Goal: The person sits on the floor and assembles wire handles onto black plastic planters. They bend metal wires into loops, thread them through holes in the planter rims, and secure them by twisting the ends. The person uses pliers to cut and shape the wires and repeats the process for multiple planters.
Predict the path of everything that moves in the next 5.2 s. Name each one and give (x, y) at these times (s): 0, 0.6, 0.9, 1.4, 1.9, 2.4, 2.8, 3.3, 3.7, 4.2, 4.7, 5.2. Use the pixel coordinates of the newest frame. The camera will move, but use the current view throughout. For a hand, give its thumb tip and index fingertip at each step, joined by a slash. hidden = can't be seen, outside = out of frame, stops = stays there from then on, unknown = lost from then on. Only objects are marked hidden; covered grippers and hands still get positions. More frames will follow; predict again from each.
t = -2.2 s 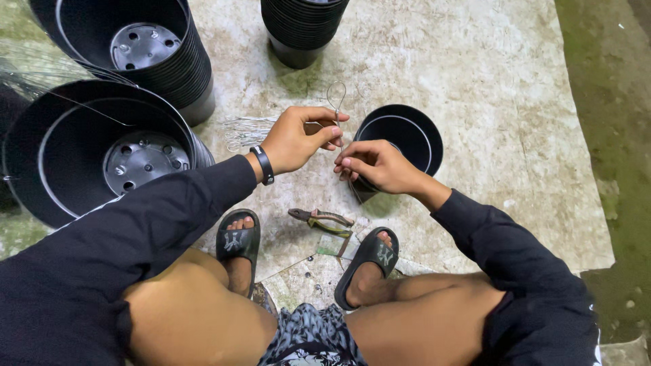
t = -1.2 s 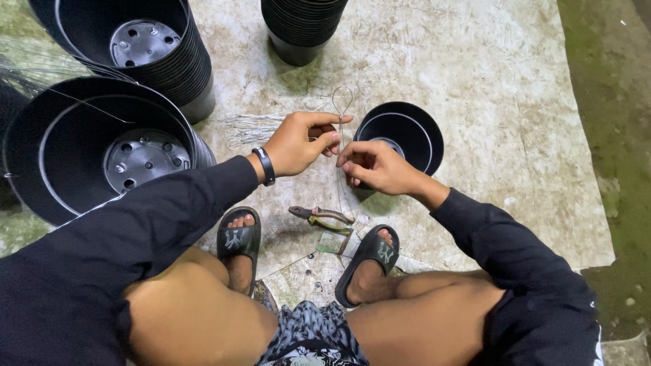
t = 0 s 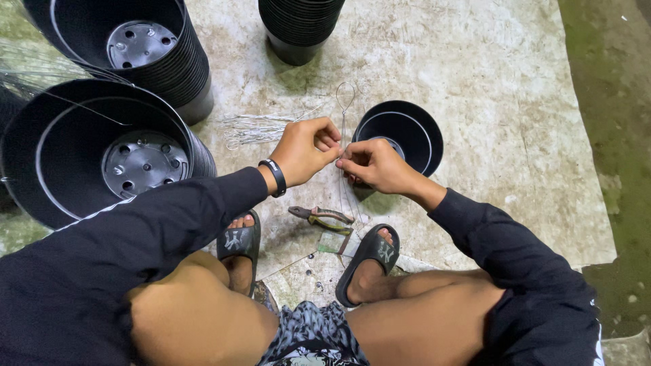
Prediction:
three-legged metal wire hanger with hook: (341, 153) (340, 152) (339, 152) (341, 152) (335, 152) (332, 160) (326, 158) (344, 157) (350, 163) (336, 142) (288, 118) (289, 129)
left hand: (339, 147)/(336, 139) (338, 151)/(335, 144) (336, 149)/(335, 142) (336, 149)/(335, 141) (320, 151)/(327, 144) (339, 136)/(338, 140) (331, 139)/(330, 144) (348, 151)/(347, 150) (353, 161)/(354, 164) (340, 122)/(344, 120) (262, 73)/(264, 74) (264, 83)/(265, 90)
right hand: (338, 164)/(349, 175) (335, 166)/(347, 176) (337, 164)/(344, 173) (340, 159)/(346, 168) (352, 164)/(358, 172) (341, 171)/(344, 179) (355, 163)/(358, 172) (353, 148)/(351, 141) (360, 150)/(359, 151) (357, 144)/(349, 133) (371, 179)/(366, 186) (371, 207)/(367, 208)

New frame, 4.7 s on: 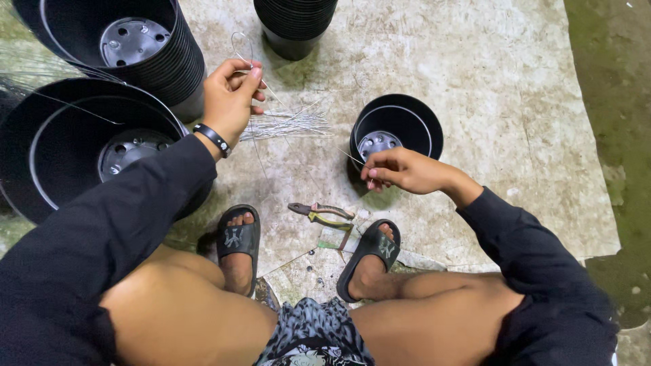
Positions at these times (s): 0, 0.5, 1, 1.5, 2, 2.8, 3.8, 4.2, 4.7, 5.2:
three-legged metal wire hanger with hook: (285, 114) (286, 125) (283, 120) (284, 114) (285, 113) (286, 127) (302, 123) (342, 135) (400, 119) (439, 109)
left hand: (257, 69)/(259, 70) (259, 78)/(261, 86) (247, 74)/(248, 83) (242, 62)/(244, 69) (251, 58)/(252, 68) (261, 73)/(261, 81) (285, 84)/(288, 73) (337, 125)/(340, 105) (329, 136)/(337, 150) (320, 146)/(327, 157)
right hand: (369, 175)/(365, 182) (369, 203)/(365, 203) (363, 193)/(363, 192) (362, 188)/(361, 187) (361, 211)/(358, 215) (359, 215)/(364, 219) (362, 189)/(364, 186) (351, 126)/(350, 119) (409, 78)/(406, 86) (491, 59)/(486, 65)

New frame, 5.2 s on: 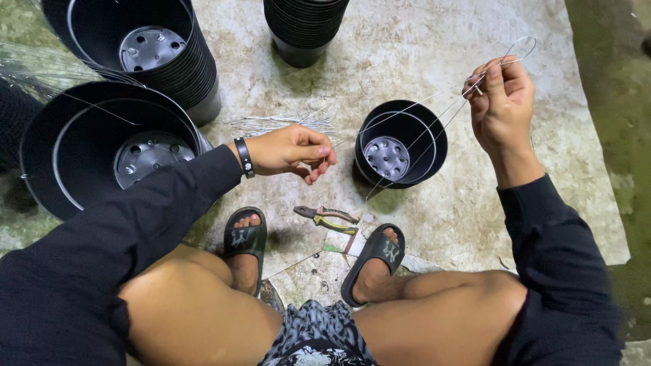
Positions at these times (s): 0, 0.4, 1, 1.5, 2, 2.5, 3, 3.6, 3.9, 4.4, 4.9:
three-legged metal wire hanger with hook: (444, 114) (441, 116) (439, 118) (442, 117) (443, 119) (438, 110) (436, 108) (438, 75) (427, 74) (407, 65) (405, 60)
left hand: (327, 148)/(333, 160) (330, 146)/(339, 148) (334, 146)/(341, 151) (327, 151)/(337, 153) (330, 176)/(324, 178) (325, 146)/(314, 143) (320, 140)/(311, 137) (318, 106)/(318, 107) (308, 107)/(307, 107) (313, 102)/(313, 102) (352, 84)/(353, 84)
right hand: (494, 65)/(489, 71) (498, 65)/(493, 73) (496, 67)/(490, 74) (501, 63)/(497, 71) (496, 68)/(494, 75) (487, 62)/(484, 70) (481, 61)/(481, 72) (434, 110)/(425, 104) (404, 157)/(400, 145) (410, 163)/(416, 155) (454, 135)/(450, 135)

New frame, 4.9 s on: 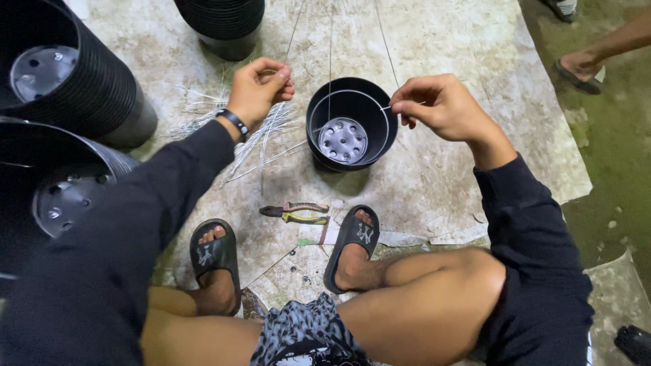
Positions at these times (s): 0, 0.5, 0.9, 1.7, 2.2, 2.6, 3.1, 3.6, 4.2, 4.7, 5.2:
three-legged metal wire hanger with hook: (332, 36) (367, 29) (407, 27) outside outside (259, 32) (289, 14) (265, 19) (239, 36) (230, 40) (264, 15)
black plastic planter: (351, 124) (351, 124) (352, 122) (302, 170) (295, 191) (282, 196) (282, 196) (264, 194) (273, 187) (267, 192) (264, 185)
left hand: (286, 71)/(287, 70) (332, 169)/(333, 165) (332, 164)/(332, 164) (272, 256)/(293, 242) (290, 317)/(314, 286) (106, 109)/(129, 75) (165, 158)/(180, 131) (178, 134)/(181, 128) (199, 122)/(200, 117) (192, 130)/(192, 126) (202, 167)/(197, 160)
right hand: (396, 107)/(393, 108) (416, 78)/(412, 80) (405, 64)/(402, 66) (408, 19)/(410, 23) (413, 68)/(415, 59) (403, 127)/(399, 123) (401, 134)/(397, 131) (393, 139)/(390, 135) (374, 157)/(374, 150) (370, 149)/(371, 142) (343, 115)/(339, 114)

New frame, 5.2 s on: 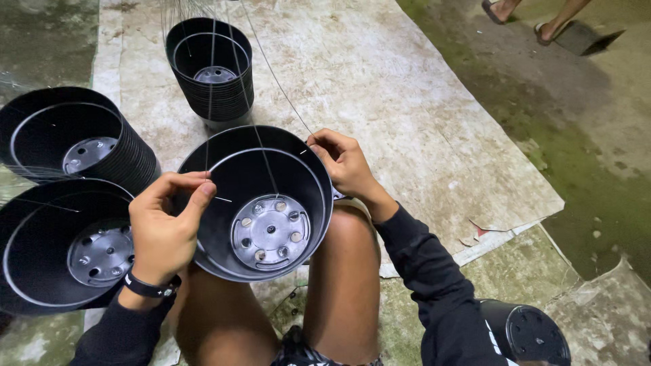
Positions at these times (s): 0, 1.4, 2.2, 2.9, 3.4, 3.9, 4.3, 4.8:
three-legged metal wire hanger with hook: (247, 86) (279, 70) (266, 70) (246, 65) (220, 67) (220, 101) (230, 99) (232, 99)
black plastic planter: (256, 203) (272, 199) (272, 195) (277, 189) (278, 189) (279, 211) stops
left hand: (209, 187)/(205, 183) (220, 167)/(217, 166) (221, 163)/(219, 164) (219, 159)/(218, 160) (192, 158)/(183, 158) (252, 183)/(238, 181) (254, 176)/(242, 174) (250, 173)/(237, 172)
right hand: (311, 147)/(309, 147) (308, 158)/(312, 143) (291, 145)/(299, 140) (300, 142)/(313, 114) (231, 219)/(240, 204) (304, 203)/(306, 190) stops

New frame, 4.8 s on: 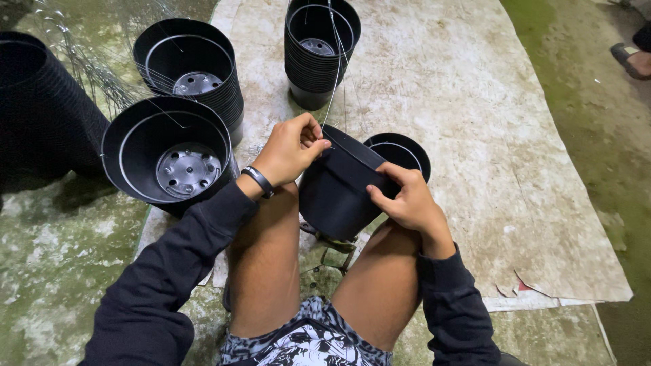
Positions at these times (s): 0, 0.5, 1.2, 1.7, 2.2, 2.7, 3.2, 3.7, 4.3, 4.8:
three-legged metal wire hanger with hook: (339, 71) (351, 70) (347, 68) (340, 64) (344, 63) (351, 69) (349, 73) (354, 74) (354, 70) (346, 77)
left hand: (329, 143)/(317, 138) (328, 143)/(319, 138) (327, 138)/(318, 136) (322, 138)/(314, 136) (325, 140)/(315, 135) (328, 142)/(319, 139) (327, 147)/(318, 146) (328, 150)/(318, 150) stops
right hand: (369, 189)/(375, 179) (359, 188)/(367, 174) (365, 186)/(370, 174) (363, 186)/(368, 175) (362, 185)/(366, 173) (358, 188)/(363, 175) (355, 194)/(360, 181) (353, 193)/(358, 181) (349, 189)/(354, 172) (324, 169)/(332, 166)

